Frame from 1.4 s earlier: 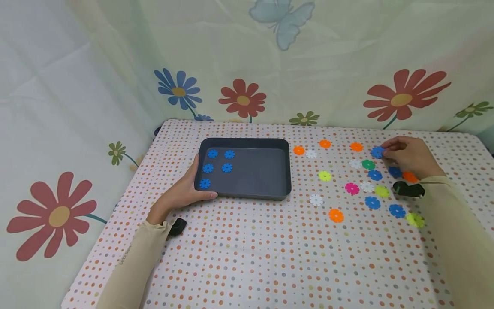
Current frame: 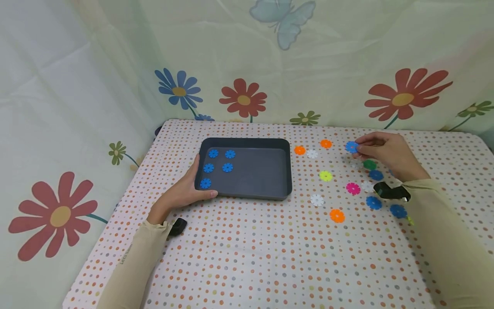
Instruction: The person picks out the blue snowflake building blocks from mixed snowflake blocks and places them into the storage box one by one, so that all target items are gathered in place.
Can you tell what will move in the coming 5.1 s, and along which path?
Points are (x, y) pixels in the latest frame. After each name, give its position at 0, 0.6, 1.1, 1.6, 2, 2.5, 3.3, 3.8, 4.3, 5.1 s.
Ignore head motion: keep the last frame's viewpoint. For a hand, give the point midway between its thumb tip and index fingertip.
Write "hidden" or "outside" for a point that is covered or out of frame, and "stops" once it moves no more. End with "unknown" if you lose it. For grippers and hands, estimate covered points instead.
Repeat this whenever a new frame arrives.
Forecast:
blue snowflake block: (352, 147) (331, 147) (315, 150) (298, 154) (282, 157) (268, 158) (252, 165) (241, 165) (232, 171) (223, 177)
right hand: (366, 144) (345, 143) (329, 146) (312, 151) (296, 154) (281, 156) (266, 161) (254, 162) (244, 166) (235, 173)

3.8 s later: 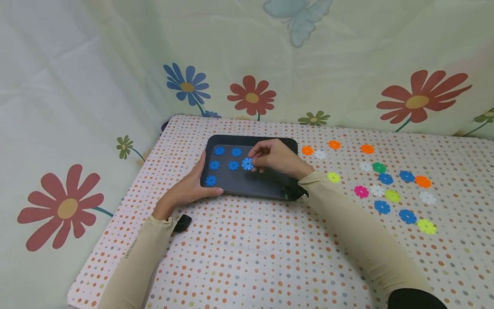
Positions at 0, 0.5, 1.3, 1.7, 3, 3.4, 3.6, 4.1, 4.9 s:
blue snowflake block: (248, 164) (238, 169) (229, 175) (230, 178) (228, 183) stops
right hand: (261, 161) (251, 165) (241, 171) (241, 175) (241, 178) (240, 173) (241, 168) (254, 156) (297, 148)

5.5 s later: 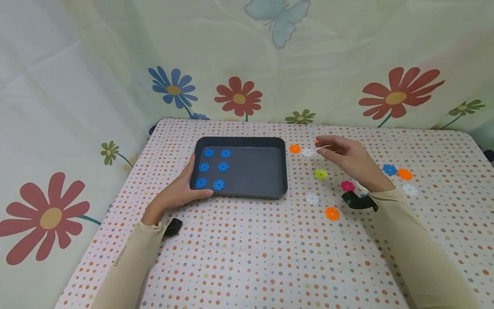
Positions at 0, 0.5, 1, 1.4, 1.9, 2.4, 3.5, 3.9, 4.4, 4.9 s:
blue snowflake block: (390, 169) (390, 169) (390, 169) (390, 169) (390, 169) (391, 167) (368, 158) (353, 158) (331, 152) (312, 149)
right hand: (327, 146) (358, 143) (386, 141) (397, 152) (400, 164) (404, 168) (383, 154) (366, 154) (345, 149) (325, 146)

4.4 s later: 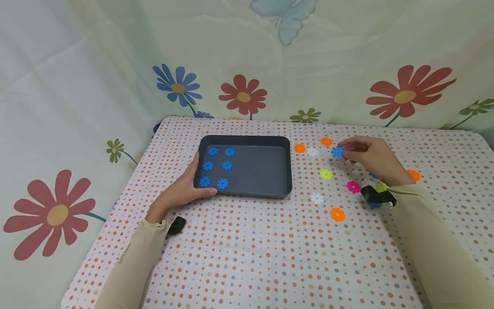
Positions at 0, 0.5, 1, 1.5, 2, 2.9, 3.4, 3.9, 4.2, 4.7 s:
blue snowflake block: (337, 152) (317, 149) (299, 145) (283, 146) (267, 147) (244, 146) (244, 149) (246, 151) stops
right hand: (351, 148) (331, 145) (311, 142) (297, 142) (279, 143) (257, 144) (256, 145) (258, 149) stops

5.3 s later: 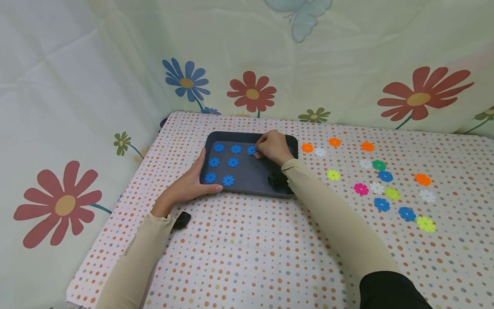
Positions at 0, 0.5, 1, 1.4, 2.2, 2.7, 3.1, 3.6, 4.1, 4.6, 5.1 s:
right hand: (266, 147) (267, 147) (275, 145) (289, 142) (320, 143) (338, 148) (352, 151) (378, 157) (397, 164) (400, 174) (400, 176)

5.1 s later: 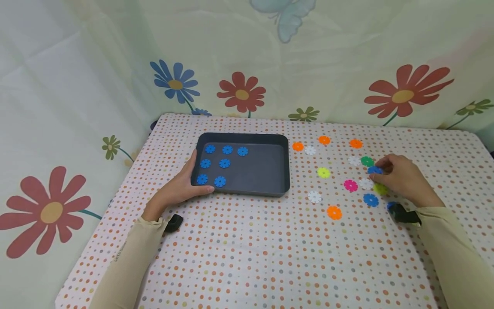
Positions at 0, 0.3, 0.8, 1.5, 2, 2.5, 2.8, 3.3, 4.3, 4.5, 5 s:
blue snowflake block: (375, 171) (376, 170) (374, 169) (351, 162) (334, 159) (319, 157) (311, 156) (300, 152) (275, 151) (273, 150) (259, 150)
right hand: (387, 172) (388, 172) (388, 167) (364, 160) (346, 157) (330, 154) (322, 155) (310, 151) (287, 150) (285, 148) (271, 149)

